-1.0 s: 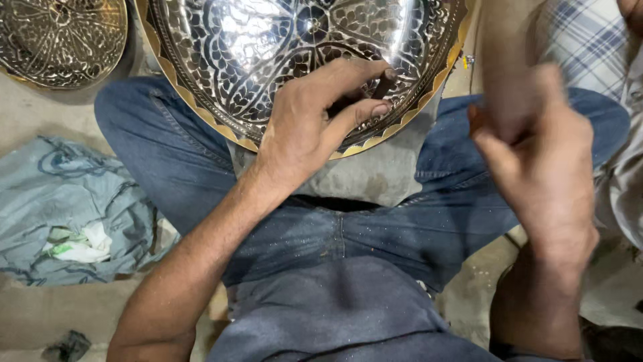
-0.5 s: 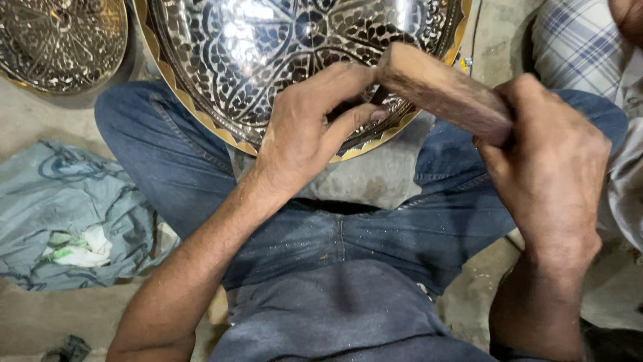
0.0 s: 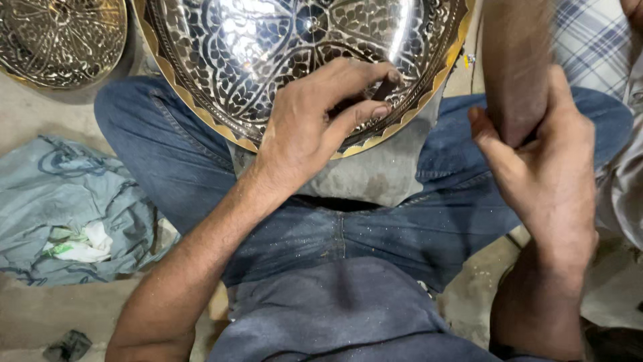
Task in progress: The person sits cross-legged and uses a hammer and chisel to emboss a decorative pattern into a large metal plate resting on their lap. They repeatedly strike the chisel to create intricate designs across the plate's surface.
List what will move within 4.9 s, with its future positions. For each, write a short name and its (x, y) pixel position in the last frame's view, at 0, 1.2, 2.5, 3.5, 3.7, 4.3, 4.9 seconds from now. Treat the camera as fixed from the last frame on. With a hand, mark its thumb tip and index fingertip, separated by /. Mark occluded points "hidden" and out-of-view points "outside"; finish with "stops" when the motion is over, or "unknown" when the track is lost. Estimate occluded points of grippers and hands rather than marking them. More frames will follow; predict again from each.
wooden mallet stick: (516, 68) (450, 135) (464, 104) (517, 59) (506, 76) (517, 65) (472, 89)
small metal chisel: (386, 86) (384, 114) (371, 82) (376, 85) stops
left hand: (382, 109)/(386, 70) (387, 139)/(404, 102) (373, 108)/(375, 74) (372, 107)/(375, 70) stops
right hand: (472, 125)/(508, 95) (483, 166)/(495, 147) (471, 152)/(490, 109) (473, 111)/(512, 80) (473, 121)/(508, 85) (473, 129)/(503, 110) (478, 129)/(509, 95)

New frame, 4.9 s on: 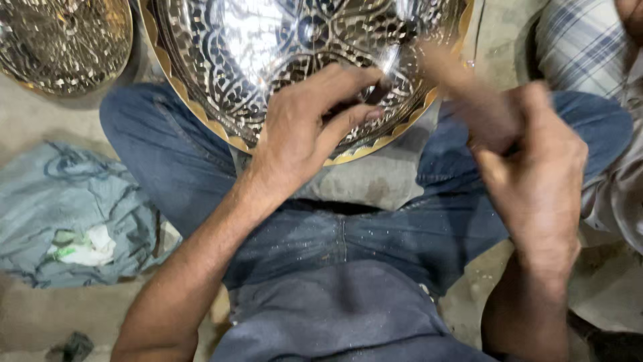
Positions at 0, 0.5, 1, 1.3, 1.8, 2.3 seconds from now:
wooden mallet stick: (470, 96) (471, 97) (501, 76) (564, 92) (568, 132) (451, 118)
small metal chisel: (379, 92) (378, 94) (373, 97) (381, 106) (382, 109) (374, 114)
left hand: (376, 114)/(379, 76) (375, 115)/(379, 75) (374, 121)/(378, 84) (375, 129)/(381, 91) (380, 130)/(386, 94) (376, 133)/(382, 101)
right hand: (477, 135)/(506, 101) (466, 147)/(498, 113) (481, 113)/(518, 105) (467, 133)/(505, 123) (480, 135)/(505, 128) (469, 163)/(489, 126)

